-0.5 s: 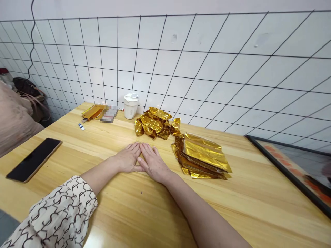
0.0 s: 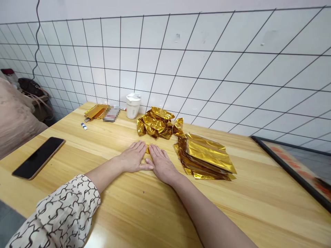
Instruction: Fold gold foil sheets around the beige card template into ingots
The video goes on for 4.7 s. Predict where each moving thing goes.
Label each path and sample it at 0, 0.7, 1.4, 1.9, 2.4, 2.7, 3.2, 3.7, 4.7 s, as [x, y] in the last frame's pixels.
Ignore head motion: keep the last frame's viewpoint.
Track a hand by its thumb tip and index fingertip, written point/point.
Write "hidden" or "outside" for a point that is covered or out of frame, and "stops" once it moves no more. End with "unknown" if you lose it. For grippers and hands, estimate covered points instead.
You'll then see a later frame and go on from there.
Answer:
left hand: [154, 167]/[147, 146] [151, 167]/[145, 147] [149, 169]/[144, 147] [155, 171]/[150, 148] [136, 159]/[139, 149] [135, 154]/[136, 154] [134, 151]/[135, 154] [133, 150]/[134, 154] [132, 148]/[134, 151]
right hand: [144, 157]/[146, 146] [144, 158]/[147, 146] [144, 159]/[147, 146] [145, 159]/[147, 147] [147, 158]/[149, 147] [154, 155]/[149, 151] [160, 158]/[153, 158] [159, 156]/[155, 158] [155, 157]/[153, 154]

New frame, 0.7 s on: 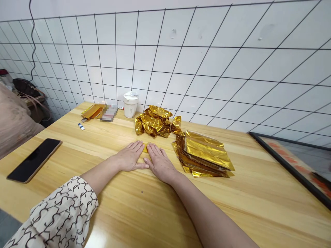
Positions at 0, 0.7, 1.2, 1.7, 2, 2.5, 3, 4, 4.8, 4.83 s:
left hand: [149, 166]/[144, 146] [147, 168]/[142, 146] [153, 170]/[148, 147] [134, 158]/[137, 149] [133, 153]/[134, 153] [133, 151]/[134, 153] [132, 149]/[133, 153] [130, 147]/[132, 151] [133, 141]/[135, 141] [133, 141]/[135, 141]
right hand: [143, 157]/[145, 145] [143, 158]/[145, 145] [143, 158]/[145, 145] [146, 157]/[147, 146] [153, 154]/[147, 150] [158, 157]/[152, 156] [158, 155]/[154, 157] [153, 156]/[151, 153] [158, 150]/[155, 154] [158, 150]/[155, 154]

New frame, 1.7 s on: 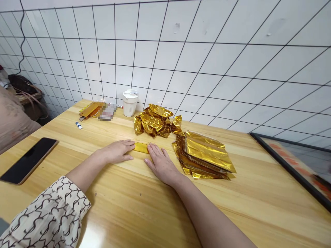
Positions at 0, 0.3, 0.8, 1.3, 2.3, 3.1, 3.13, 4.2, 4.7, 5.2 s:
folded gold foil sheet: [142, 147] [142, 149] [144, 149] [144, 149] [143, 149] [144, 149] [144, 150] [144, 153] stops
left hand: [133, 158]/[136, 148] [132, 153]/[133, 153] [131, 150]/[132, 153] [130, 149]/[131, 153] [129, 147]/[131, 150] [132, 140]/[134, 141] [132, 140]/[134, 141] [144, 161]/[144, 148] [143, 161]/[149, 152] [142, 160]/[148, 149]
right hand: [144, 157]/[146, 146] [152, 154]/[146, 150] [158, 157]/[151, 156] [157, 155]/[153, 157] [152, 156]/[150, 153] [157, 150]/[154, 154] [157, 150]/[154, 154] [146, 158]/[141, 150] [147, 159]/[142, 154] [149, 159]/[143, 149]

